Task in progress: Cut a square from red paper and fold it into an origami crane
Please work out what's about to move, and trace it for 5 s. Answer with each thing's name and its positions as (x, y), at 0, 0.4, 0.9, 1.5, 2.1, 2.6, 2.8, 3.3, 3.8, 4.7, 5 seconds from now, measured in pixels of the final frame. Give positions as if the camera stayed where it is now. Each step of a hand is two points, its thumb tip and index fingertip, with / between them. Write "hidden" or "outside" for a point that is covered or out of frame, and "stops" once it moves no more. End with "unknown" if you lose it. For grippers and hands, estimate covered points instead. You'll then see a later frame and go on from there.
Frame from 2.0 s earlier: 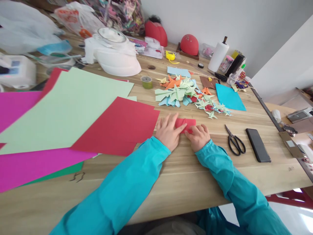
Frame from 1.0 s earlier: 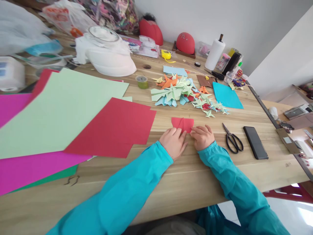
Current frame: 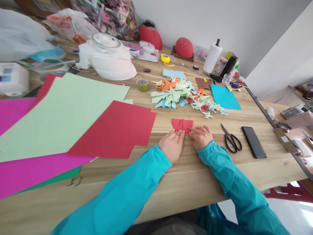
left hand: (182, 142)/(184, 131) (178, 133)/(179, 129) (179, 133)/(181, 131) (183, 133)/(182, 135) (179, 134)/(178, 135) (182, 136)/(184, 136) (181, 135)/(183, 135) (182, 137)/(183, 138) (176, 133)/(180, 134) (180, 137)/(184, 137) (180, 137)/(184, 138)
right hand: (192, 135)/(188, 136) (190, 133)/(188, 129) (187, 131)/(186, 129) (186, 133)/(183, 132) (190, 133)/(185, 134) (186, 135)/(183, 137) (185, 134)/(184, 135) (185, 136)/(183, 137) (194, 132)/(192, 134) (189, 137)/(186, 137) (186, 138)/(183, 137)

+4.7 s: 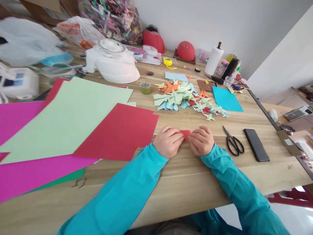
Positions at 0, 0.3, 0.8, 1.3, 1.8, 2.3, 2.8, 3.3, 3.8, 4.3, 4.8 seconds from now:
small red paper square: (185, 134) (184, 133) (185, 134) (186, 134) (185, 134) (183, 128) (185, 135) (188, 134) (188, 138) (189, 132) (189, 134)
left hand: (182, 139)/(186, 140) (182, 139)/(185, 140) (181, 136)/(183, 136) (180, 138)/(185, 137) (181, 137)/(185, 136) (177, 127)/(172, 126) (182, 132)/(179, 134) (182, 133)/(182, 132) (179, 133)/(183, 131) (185, 133)/(184, 136) (185, 133)/(185, 136)
right hand: (190, 139)/(188, 140) (187, 140)/(184, 139) (190, 137)/(187, 138) (192, 136)/(188, 137) (189, 139)/(187, 134) (190, 134)/(194, 124) (189, 136)/(189, 131) (193, 133)/(193, 131) (193, 134)/(192, 132) (199, 130)/(191, 133) (186, 139)/(186, 134)

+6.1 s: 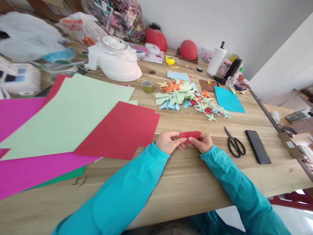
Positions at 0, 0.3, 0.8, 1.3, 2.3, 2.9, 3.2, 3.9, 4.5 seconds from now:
small red paper square: (190, 136) (189, 135) (189, 132) (189, 130) (190, 136) (187, 139) (188, 138) (184, 143) (184, 144)
left hand: (189, 138)/(187, 140) (187, 133)/(186, 137) (186, 131)/(183, 134) (186, 132)/(182, 123) (184, 134)/(183, 130) (185, 134)/(184, 125) (186, 135)/(183, 126) (184, 135)/(186, 131) (183, 134)/(185, 135)
right hand: (187, 139)/(185, 137) (187, 139)/(185, 139) (191, 135)/(190, 142) (194, 132)/(188, 134) (195, 130)/(189, 133) (190, 137)/(186, 133) (191, 135)/(188, 132) (189, 138)/(187, 136) (189, 139)/(185, 133)

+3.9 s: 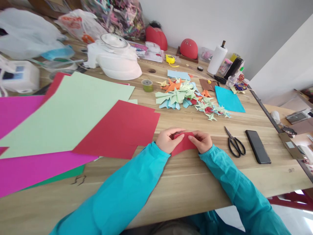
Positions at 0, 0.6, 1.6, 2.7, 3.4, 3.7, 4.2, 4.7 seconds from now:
small red paper square: (184, 142) (184, 144) (182, 144) (184, 135) (185, 137) (184, 137) stops
left hand: (184, 134)/(186, 131) (183, 133)/(185, 135) (183, 133)/(185, 134) (184, 124)/(185, 124) (185, 126)/(186, 126) (185, 125)/(186, 126) (185, 124)/(185, 125) (190, 130)/(186, 127)
right hand: (189, 137)/(187, 136) (189, 138)/(185, 133) (186, 140)/(184, 137) (189, 129)/(186, 129) (190, 130)/(186, 125) (189, 132)/(185, 128) (189, 132)/(184, 128) (186, 134)/(184, 135)

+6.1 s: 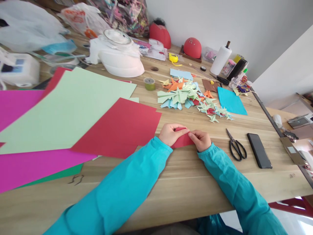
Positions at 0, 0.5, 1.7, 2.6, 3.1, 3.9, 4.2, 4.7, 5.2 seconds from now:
right hand: (188, 133)/(185, 136) (188, 134)/(187, 137) (187, 134)/(187, 137) (187, 135)/(186, 136) (188, 134)/(187, 136) (188, 134)/(187, 136) (188, 134)/(187, 136) (187, 134)/(195, 143) (198, 128)/(197, 142)

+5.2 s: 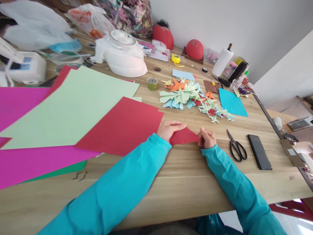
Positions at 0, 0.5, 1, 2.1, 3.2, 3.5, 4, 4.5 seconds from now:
small red paper square: (184, 136) (186, 145) (187, 145) (190, 139) (195, 142) (192, 141) stops
left hand: (189, 126)/(186, 127) (194, 134)/(191, 137) (195, 133)/(191, 138) (192, 131)/(192, 125) (192, 135)/(198, 131) (193, 133)/(194, 131) (193, 134)/(192, 135) (193, 136)/(191, 136)
right hand: (199, 128)/(198, 141) (190, 138)/(193, 143) (185, 140)/(193, 143) (192, 131)/(191, 133) stops

